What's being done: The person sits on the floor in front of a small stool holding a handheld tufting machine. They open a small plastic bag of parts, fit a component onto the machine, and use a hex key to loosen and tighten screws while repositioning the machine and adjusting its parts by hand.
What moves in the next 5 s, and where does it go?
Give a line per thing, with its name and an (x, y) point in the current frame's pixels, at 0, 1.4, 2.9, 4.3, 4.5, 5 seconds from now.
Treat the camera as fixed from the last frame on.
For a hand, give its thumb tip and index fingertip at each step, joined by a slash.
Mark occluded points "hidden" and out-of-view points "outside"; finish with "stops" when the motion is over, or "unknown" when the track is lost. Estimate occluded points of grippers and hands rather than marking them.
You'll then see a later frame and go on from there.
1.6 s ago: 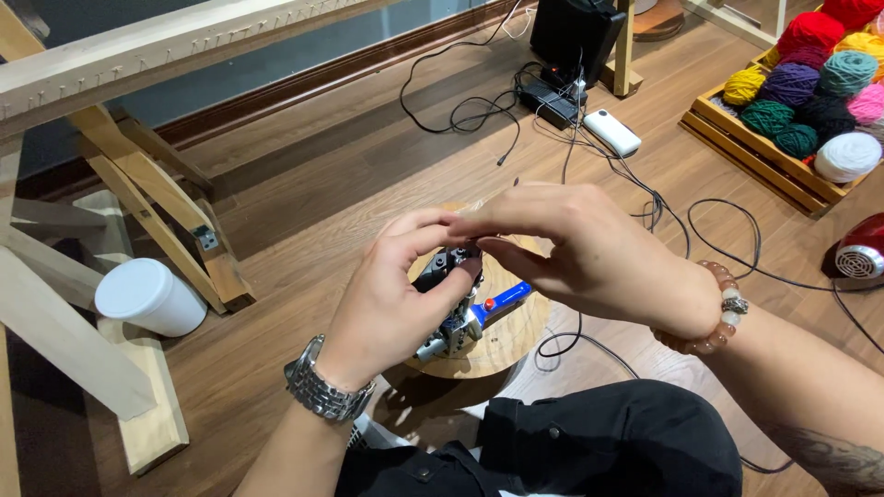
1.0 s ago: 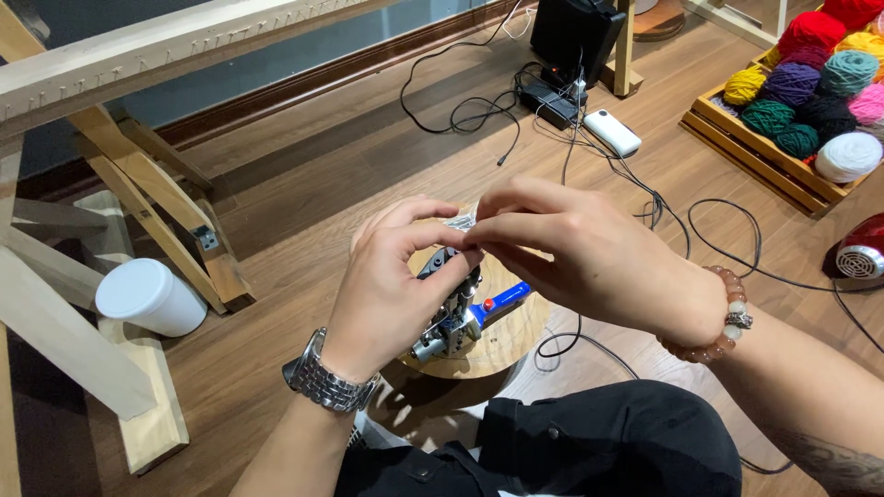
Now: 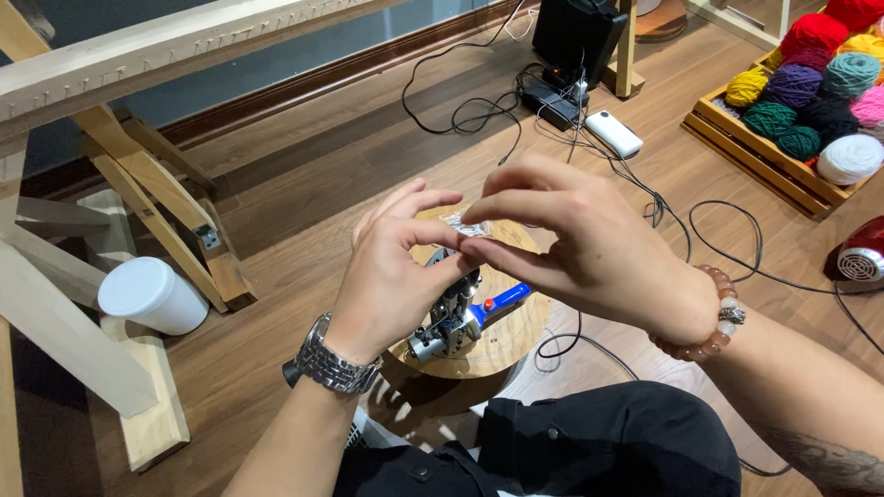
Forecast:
small black hex key: hidden hidden (481, 234) hidden (498, 235) (501, 235)
left hand: (484, 254)/(483, 254) (479, 253)/(467, 259) (486, 253)/(492, 254) (501, 243)/(491, 254) (488, 226)/(490, 227) (468, 230)/(472, 214)
right hand: (470, 253)/(462, 225) (469, 267)/(464, 242) (478, 254)/(466, 235) (536, 210)/(518, 215) (508, 245)/(501, 240) (508, 245)/(505, 240)

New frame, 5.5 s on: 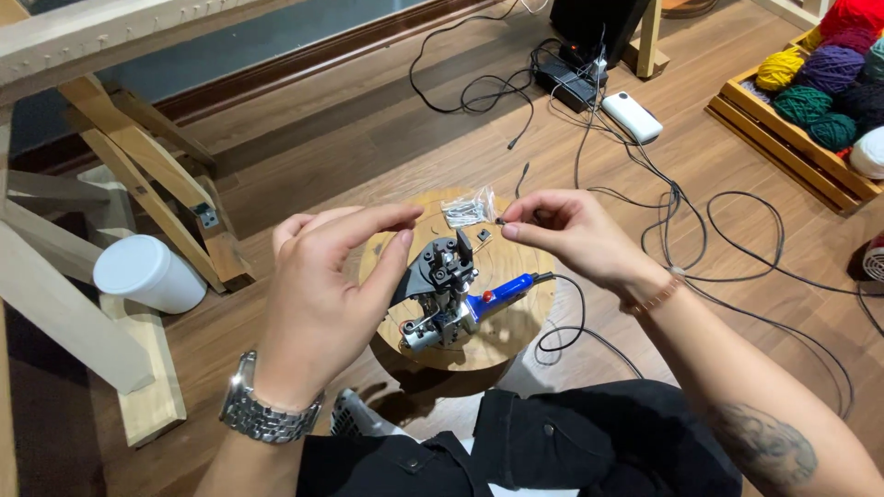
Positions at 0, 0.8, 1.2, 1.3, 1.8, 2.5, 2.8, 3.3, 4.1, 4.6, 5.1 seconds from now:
small black hex key: (500, 221) (521, 205) (531, 197) (532, 196) (456, 252) (443, 262) (436, 255) hidden hidden hidden hidden
tufting machine with blue handle: (445, 289) (445, 289) (448, 293) (449, 295) (440, 304) (439, 307) (439, 308) (440, 313) stops
left hand: (411, 235)/(425, 219) (410, 262)/(418, 250) (432, 283)/(431, 275) (436, 287)/(434, 277) (445, 295)/(430, 282) (445, 288)/(439, 273) (443, 291)/(434, 276) (444, 282)/(437, 278) (436, 272)/(430, 265) (436, 274)/(432, 247) (440, 264)/(429, 265)
right hand: (505, 233)/(503, 226) (541, 233)/(529, 226) (529, 201)/(532, 202) (513, 211)/(513, 201) (440, 256)/(447, 242) (437, 261)/(447, 252) (435, 261)/(445, 252) (426, 278)/(436, 264) (432, 268)/(414, 245) (429, 271)/(400, 252) (431, 277)/(414, 263)

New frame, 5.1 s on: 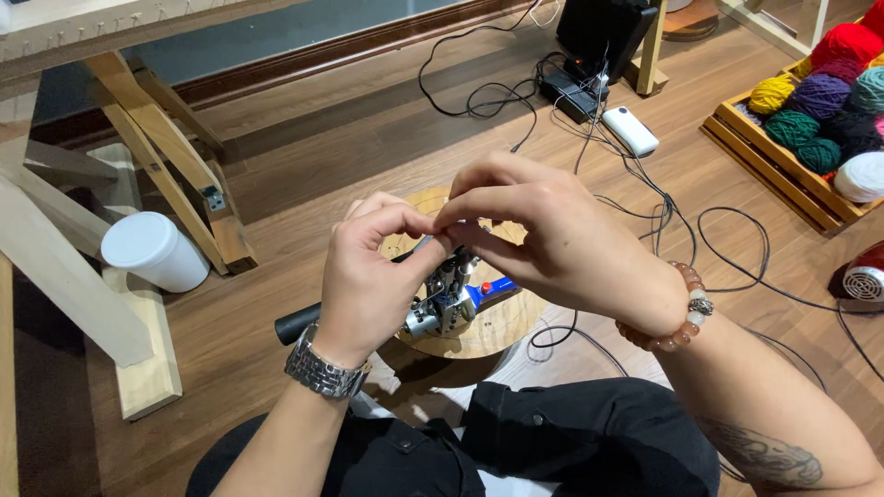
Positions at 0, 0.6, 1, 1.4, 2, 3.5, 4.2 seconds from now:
left hand: (453, 237)/(443, 237) (450, 242)/(462, 216) (446, 241)/(449, 228) (439, 245)/(453, 204) (456, 231)/(444, 236) (457, 241)/(451, 231) (460, 236)/(435, 241)
right hand: (450, 239)/(435, 226) (453, 235)/(420, 228) (435, 248)/(430, 239) (442, 246)/(417, 233) (437, 240)/(437, 234) (435, 244)/(440, 250) (437, 244)/(440, 245)

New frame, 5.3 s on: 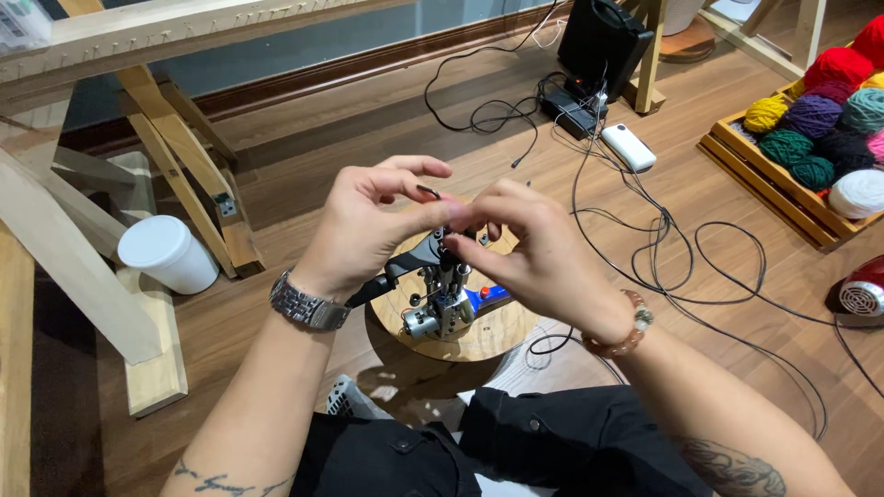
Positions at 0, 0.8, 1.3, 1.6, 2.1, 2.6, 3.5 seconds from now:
small black hex key: (430, 192) (394, 162) (406, 197) (426, 219) (425, 215) (405, 207) (478, 183)
tufting machine with blue handle: (443, 287) (443, 287) (443, 287) (443, 278) (448, 275) (440, 269) (435, 260)
left hand: (458, 213)/(446, 215) (406, 191)/(409, 162) (415, 235)/(420, 225) (449, 261)/(437, 250) (448, 255)/(440, 245) (408, 249)/(421, 228) (465, 263)/(439, 209)
right hand: (451, 242)/(454, 232) (533, 248)/(528, 250) (501, 209)/(498, 210) (473, 248)/(473, 239) (467, 257)/(469, 241) (475, 250)/(478, 233) (482, 180)/(475, 154)

